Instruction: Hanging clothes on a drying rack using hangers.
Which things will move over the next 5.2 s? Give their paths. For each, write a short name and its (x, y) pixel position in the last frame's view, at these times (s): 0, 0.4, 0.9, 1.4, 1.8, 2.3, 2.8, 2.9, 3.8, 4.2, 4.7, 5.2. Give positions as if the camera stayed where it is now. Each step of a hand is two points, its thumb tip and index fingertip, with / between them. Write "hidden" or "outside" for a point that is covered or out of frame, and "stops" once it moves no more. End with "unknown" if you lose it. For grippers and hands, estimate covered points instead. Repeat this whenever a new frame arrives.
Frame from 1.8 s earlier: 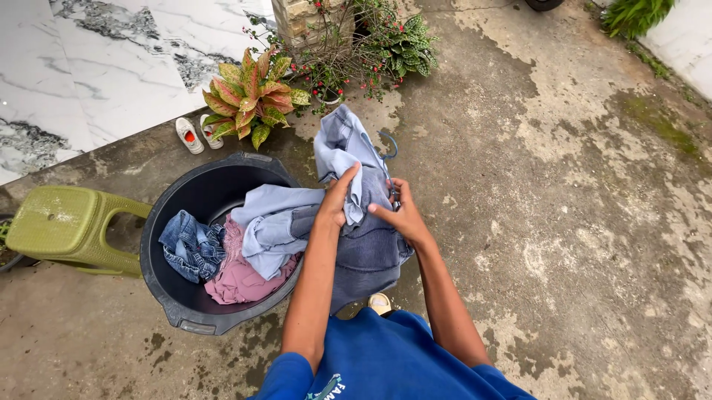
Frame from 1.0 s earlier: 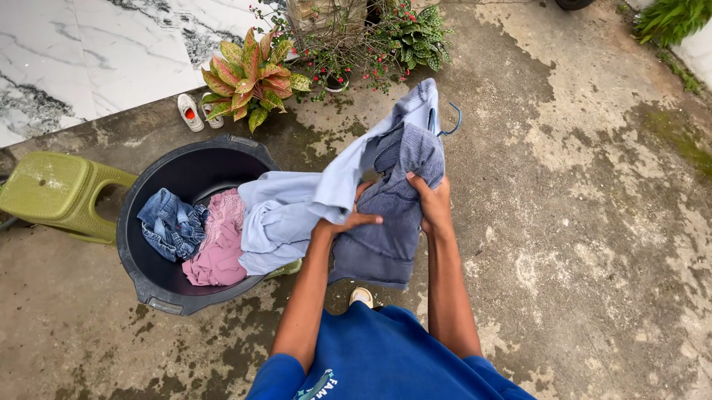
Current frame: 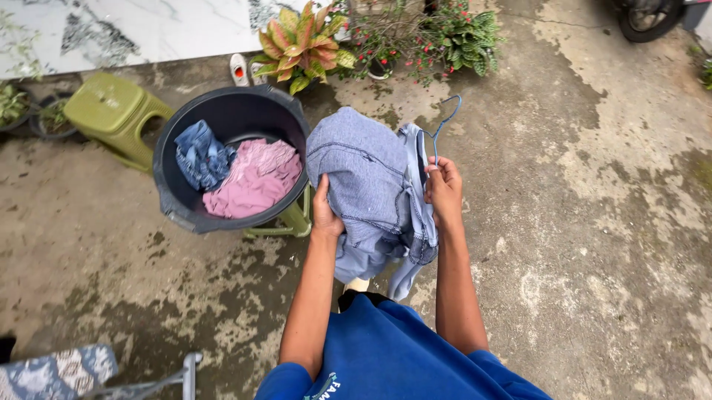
light blue and grey-blue dress: (369, 194) (339, 232) (335, 252) (334, 307) outside outside outside outside outside (129, 367) (60, 288) outside
blue wire hanger: (434, 138) (413, 157) (369, 163) (303, 228) (242, 343) outside outside outside outside (16, 317) outside outside
left hand: (323, 174)/(342, 166) (267, 232)/(286, 214) (281, 255)/(270, 249) (298, 312)/(252, 342) outside outside outside outside outside (63, 384)/(47, 382) outside outside
right hand: (431, 165)/(430, 160) (415, 186)/(412, 182) (387, 193)/(382, 191) (337, 245)/(331, 246) (294, 340)/(277, 347) outside outside outside outside (102, 330)/(66, 326) (22, 240)/outside outside

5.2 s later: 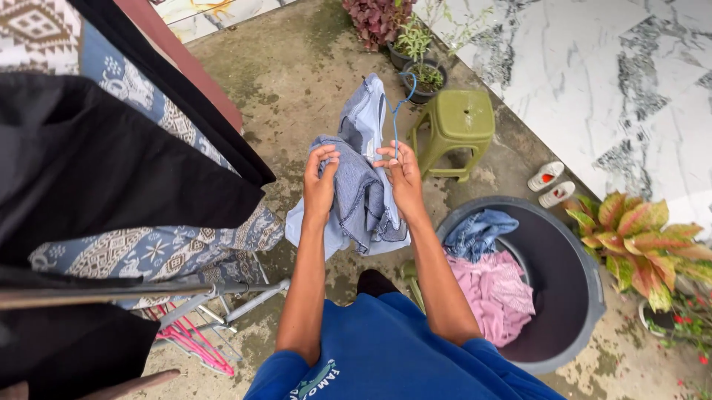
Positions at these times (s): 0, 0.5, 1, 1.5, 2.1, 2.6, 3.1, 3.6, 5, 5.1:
light blue and grey-blue dress: (359, 183) (355, 95) (336, 17) outside outside outside outside outside outside outside
blue wire hanger: (395, 113) outside outside outside outside outside outside outside outside outside
left hand: (335, 161)/(335, 149) (326, 59)/(324, 51) outside outside outside outside outside outside outside outside
right hand: (392, 158)/(390, 141) (376, 54)/(371, 38) (354, 6)/outside outside outside outside outside outside outside outside

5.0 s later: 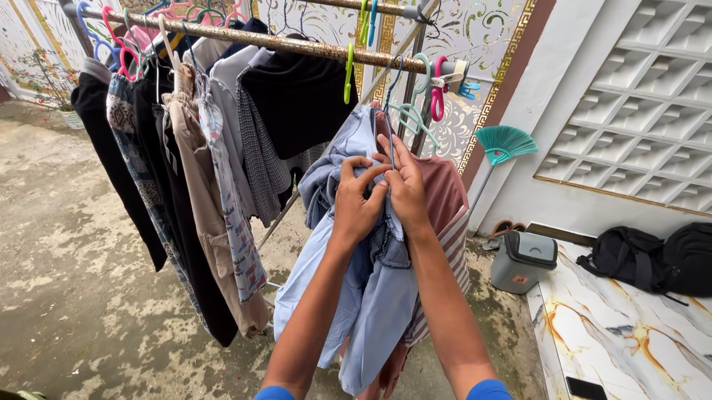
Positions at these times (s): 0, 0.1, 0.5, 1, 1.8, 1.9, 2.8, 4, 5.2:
light blue and grey-blue dress: (362, 250) (359, 245) (358, 235) (356, 233) (362, 226) (358, 217) (347, 187) (175, 330) (175, 330)
blue wire hanger: (387, 109) (385, 102) (378, 94) (373, 98) (384, 77) (386, 64) (370, 74) (370, 74) hidden
left hand: (383, 183)/(386, 167) (383, 173)/(384, 155) (378, 153)/(376, 135) (375, 153)/(372, 136) (365, 171)/(338, 139) (365, 180)/(325, 144) (351, 162)/(352, 150) (207, 255)/(206, 242) outside
right hand: (388, 171)/(393, 134) (386, 159)/(391, 125) (378, 137)/(382, 110) (373, 137)/(377, 112) (382, 142)/(379, 126) (377, 153)/(382, 127) (372, 168)/(356, 166) (257, 246)/(254, 239) outside

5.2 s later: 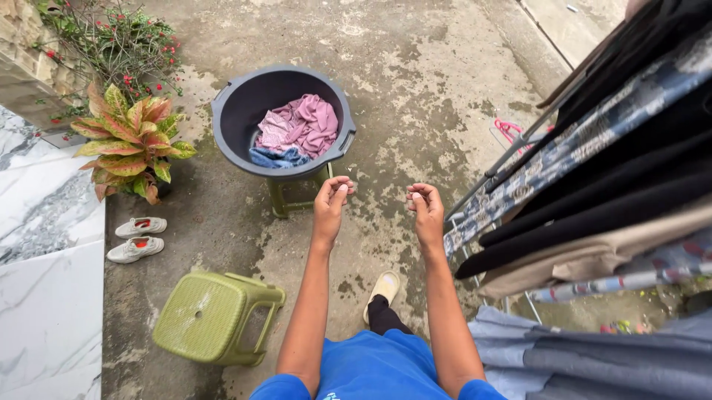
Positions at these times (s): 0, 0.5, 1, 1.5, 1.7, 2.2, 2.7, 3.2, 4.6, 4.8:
pink garment with lace: (298, 127) (298, 127) (298, 127) (298, 127) (298, 127) (298, 127) (298, 127) (298, 127) (274, 128) (276, 120)
left hand: (343, 187)/(347, 179) (351, 88)/(353, 83) (337, 35)/(338, 34) outside outside outside (272, 55)/(269, 57) (257, 87)/(256, 88) (283, 124)/(291, 126) (284, 106)/(285, 112)
right hand: (416, 194)/(414, 186) (418, 91)/(414, 87) (398, 37)/(395, 36) outside outside outside (288, 20)/(283, 22) (280, 54)/(276, 56) (289, 105)/(292, 109) (285, 94)/(287, 102)

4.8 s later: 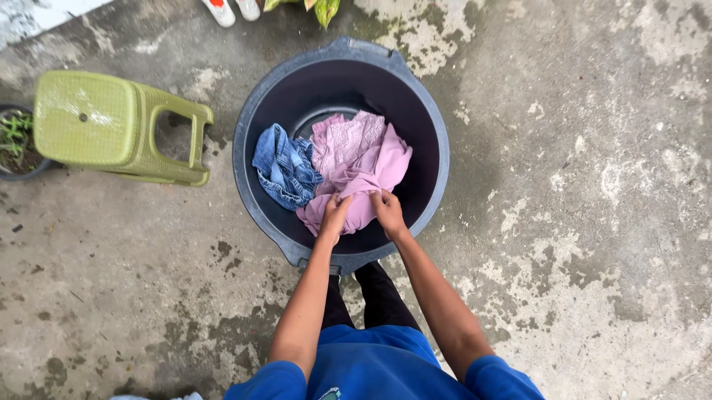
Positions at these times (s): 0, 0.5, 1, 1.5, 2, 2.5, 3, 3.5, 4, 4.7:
pink garment with lace: (356, 170) (371, 185) (384, 180) (383, 184) (404, 169) (392, 179) (372, 174) (380, 185) (382, 182) (374, 189)
left hand: (351, 195)/(353, 192) (360, 206)/(355, 188) (364, 170)/(372, 159) (379, 158)/(382, 145) (395, 196)/(362, 127) (369, 160)/(376, 142) (321, 146)/(352, 124) (363, 157)/(376, 144) (384, 174)/(393, 165) (363, 150)/(362, 131)
right hand: (371, 190)/(363, 195) (391, 185)/(379, 181) (378, 217)/(402, 180) (409, 184)/(401, 175) (457, 159)/(452, 136) (444, 166)/(444, 141) (399, 197)/(418, 185) (372, 217)/(400, 167) (427, 165)/(414, 159) (419, 171)/(433, 161)

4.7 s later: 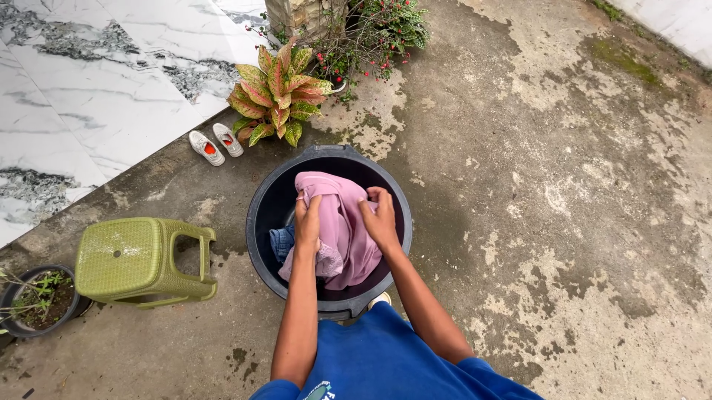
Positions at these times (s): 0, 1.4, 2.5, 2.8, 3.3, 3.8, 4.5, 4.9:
pink garment with lace: (337, 226) (352, 226) (363, 224) (362, 226) (338, 216) (352, 222) (345, 217) (333, 211)
left hand: (317, 193)/(315, 183) (341, 192)/(340, 195) (345, 218)/(336, 195) (325, 198)/(323, 189) (338, 183)/(328, 164) (353, 200)/(347, 181) (305, 181)/(306, 172) (340, 185)/(335, 167)
right hand: (361, 198)/(370, 190) (362, 184)/(362, 173) (387, 205)/(375, 187) (391, 194)/(372, 188) (351, 206)/(362, 173) (375, 189)/(365, 179) (387, 185)/(377, 176) (335, 227)/(354, 175)

